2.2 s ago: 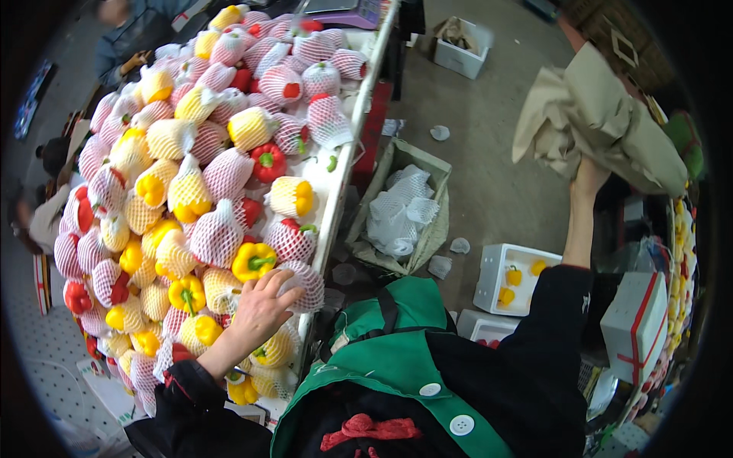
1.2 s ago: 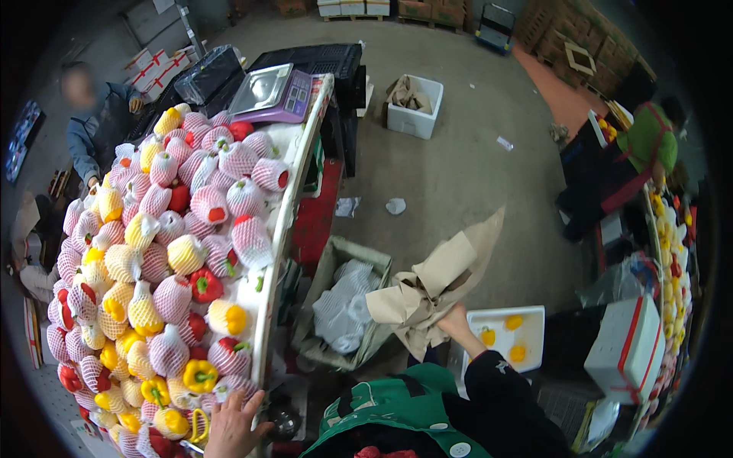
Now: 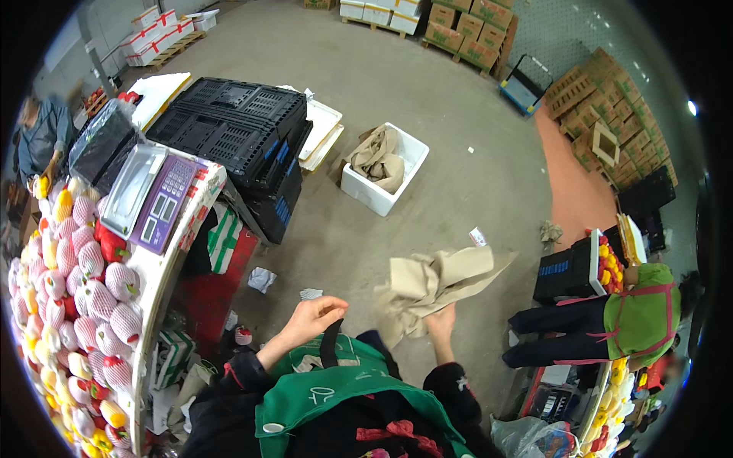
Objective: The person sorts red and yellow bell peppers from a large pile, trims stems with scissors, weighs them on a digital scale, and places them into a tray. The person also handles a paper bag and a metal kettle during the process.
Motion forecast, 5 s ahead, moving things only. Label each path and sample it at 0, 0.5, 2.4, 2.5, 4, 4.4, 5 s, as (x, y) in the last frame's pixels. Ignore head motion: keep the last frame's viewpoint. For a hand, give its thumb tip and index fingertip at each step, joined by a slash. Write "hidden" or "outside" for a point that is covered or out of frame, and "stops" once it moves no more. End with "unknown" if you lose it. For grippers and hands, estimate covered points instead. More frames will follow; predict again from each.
crumpled brown paper: (433, 284) (431, 162) hidden hidden (121, 441) stops
left hand: (341, 314)/(345, 309) (304, 263)/(305, 261) outside outside unknown
right hand: (418, 301)/(446, 284) (433, 161)/(447, 149) outside outside (59, 395)/(44, 379) unknown

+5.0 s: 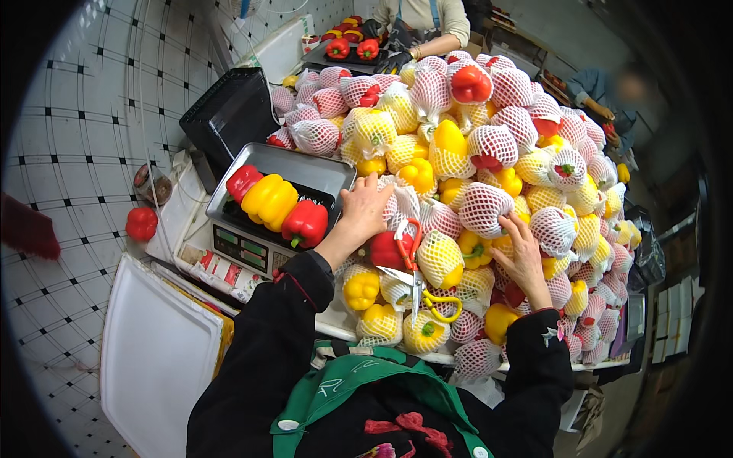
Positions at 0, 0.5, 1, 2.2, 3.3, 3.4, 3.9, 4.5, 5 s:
red pepper in foam net: (369, 206) (382, 167) (315, 93) hidden (330, 108) stops
yellow pepper in foam net: hidden hidden (363, 163) (363, 163) (363, 163) (363, 163) (364, 161) (333, 60) (311, 85)
left hand: (379, 222)/(391, 187) (388, 183)/(384, 146) (344, 120)/(343, 92) (376, 101)/(373, 90) (321, 83)/(315, 65) (350, 105)/(348, 88) (367, 185)/(370, 146) (343, 80)/(326, 46) (322, 97)/(319, 83)
right hand: (494, 253)/(501, 218) (499, 234)/(500, 211) (499, 239)/(505, 221) (503, 243)/(511, 233) (504, 240)/(510, 231) (504, 239)/(511, 230) (502, 233)/(506, 222) (503, 237)/(509, 229) (504, 235)/(509, 223)

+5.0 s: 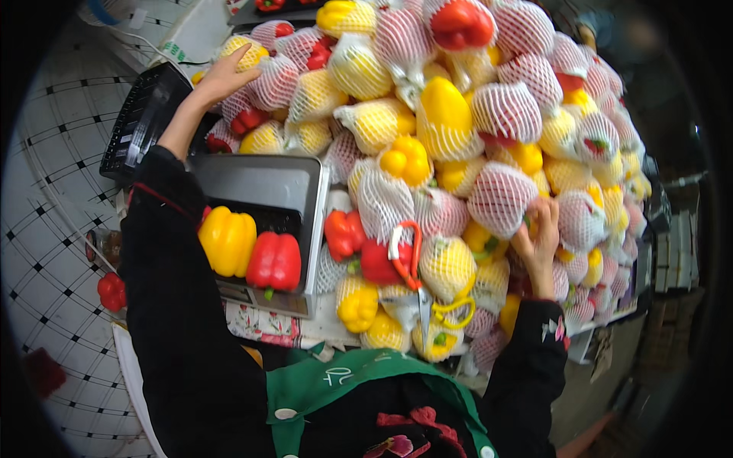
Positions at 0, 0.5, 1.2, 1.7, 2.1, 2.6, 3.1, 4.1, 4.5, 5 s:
scissors with yellow and orange handles: (423, 298) (423, 298) (425, 285) (540, 290) (540, 295) (562, 284) (351, 239) (312, 205) (225, 305) (187, 383)
black tray with three peppers: (235, 243) (235, 243) (235, 243) (235, 243) (235, 243) (251, 214) (255, 222) (241, 253) (183, 347) (172, 399)
left hand: (259, 70)/(253, 51) (178, 323)/(221, 254) (158, 320)/(192, 294) (256, 393)/(247, 371) (243, 394)/(245, 375) (185, 206)/(183, 190) (198, 222)/(202, 196) (193, 262)/(175, 237) (143, 366)/(125, 332) (143, 397)/(137, 382)
right hand: (522, 223)/(529, 209) (502, 255)/(507, 238) (460, 302)/(459, 295) (539, 288)/(550, 229) (553, 288)/(554, 276) (561, 282)/(587, 276) (342, 238)/(355, 224) (302, 228)/(313, 234) (221, 332)/(248, 327) (194, 408)/(200, 391)

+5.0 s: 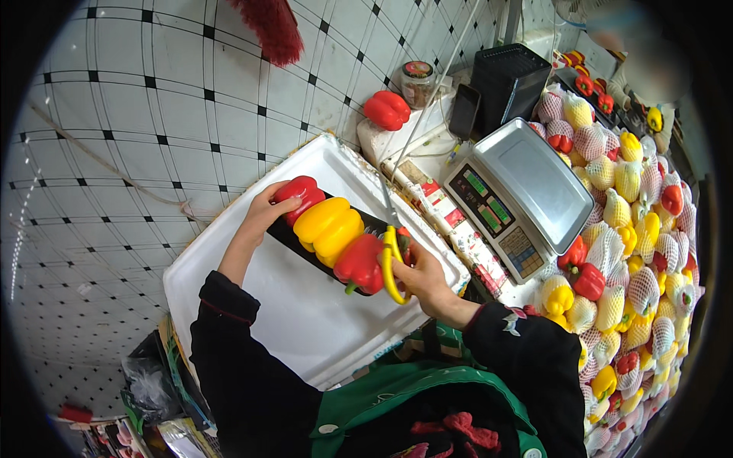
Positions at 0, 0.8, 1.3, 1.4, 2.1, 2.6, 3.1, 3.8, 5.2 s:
scissors with yellow and orange handles: (393, 235) (380, 214) (513, 295) (542, 306) (570, 330) (573, 327) (572, 330) (595, 320) (588, 321)
black tray with three peppers: (329, 232) (328, 195) (346, 208) (350, 200) stops
black plastic tray: hidden hidden hidden hidden hidden (505, 59) (559, 61) (555, 190) (555, 190)
left hand: (299, 198)/(295, 184) (301, 155)/(294, 147) (370, 148)/(374, 157) (425, 153)/(424, 161) (506, 72)/(499, 68) (503, 65)/(494, 64) (535, 66)/(532, 63) (571, 287)/(588, 276) (591, 257)/(592, 265)
right hand: (382, 258)/(391, 254) (370, 236)/(386, 228) (503, 314)/(518, 290) (528, 323)/(545, 303) (563, 338)/(572, 341) (566, 335)/(575, 337) (565, 338)/(574, 339) (581, 324)/(587, 324) (578, 322)/(592, 333)

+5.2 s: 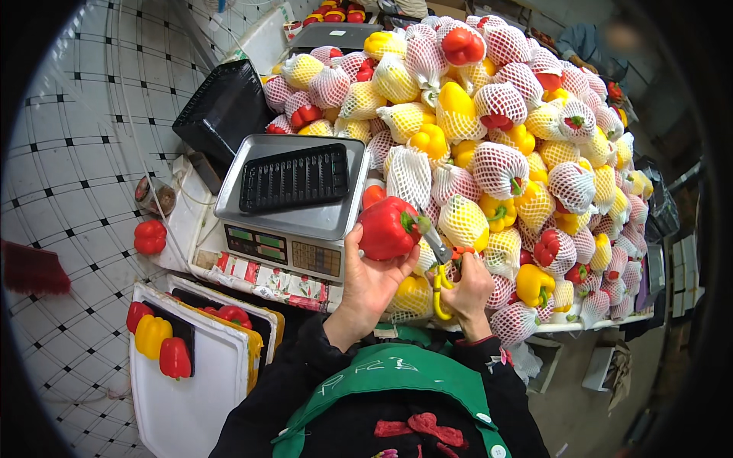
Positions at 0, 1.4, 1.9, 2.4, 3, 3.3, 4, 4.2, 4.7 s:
scissors with yellow and orange handles: (442, 259) (446, 264) (456, 258) (478, 234) (511, 234) (445, 245) (441, 260) (441, 261) (457, 249)
red bell pepper: (388, 228) (297, 178) stops
yellow bell pepper: (428, 142) (429, 139) (394, 139) (406, 232) (352, 198) (368, 199) (369, 211) (370, 211) (246, 176)
white foam net sleeve: hidden hidden (401, 140) (423, 236) (468, 203) hidden hidden hidden (396, 231)
left hand: (355, 223)/(385, 216) (436, 151)/(421, 121) (388, 134)/(371, 125) (412, 231)/(386, 198) (340, 193)/(326, 182) (323, 194)/(353, 183) (328, 205)/(347, 180) (329, 205)/(346, 182) (247, 151)/(230, 157)
right hand: (428, 272)/(460, 265) (431, 272)/(443, 265) (438, 269)/(446, 260) (451, 237)/(461, 226) (491, 225)/(504, 222) (429, 264)/(459, 228) (434, 287)/(438, 269) (429, 286)/(440, 277) (437, 267)/(446, 266)

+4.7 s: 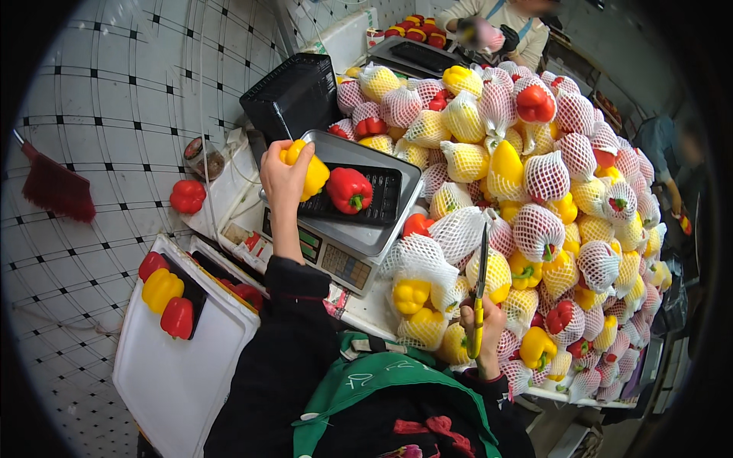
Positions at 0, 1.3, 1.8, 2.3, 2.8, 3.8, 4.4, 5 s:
scissors with yellow and orange handles: (480, 295) (470, 306) (488, 309) (481, 315) (506, 319) (557, 290) (483, 308) (507, 265)
large red bell pepper: (535, 103) (535, 103) (535, 103) (536, 102) (534, 107) (417, 224) (437, 240) (429, 242)
white foam net sleeve: (534, 88) (534, 88) (534, 88) (539, 93) (541, 115) (516, 263) (486, 275) (486, 275)
left hand: (311, 146)/(293, 146) (470, 175)/(475, 158) (506, 180)/(486, 152) (533, 119)/(535, 87) (536, 119)/(519, 87) (385, 218)/(426, 213) (417, 243)/(433, 219) (424, 243)/(421, 210)
right hand: (457, 307)/(465, 308) (457, 315)/(465, 312) (467, 319)/(474, 317) (463, 320)/(469, 320) (486, 315)/(497, 310) (540, 285)/(554, 276) (467, 323)/(483, 311) (502, 289)/(520, 283)

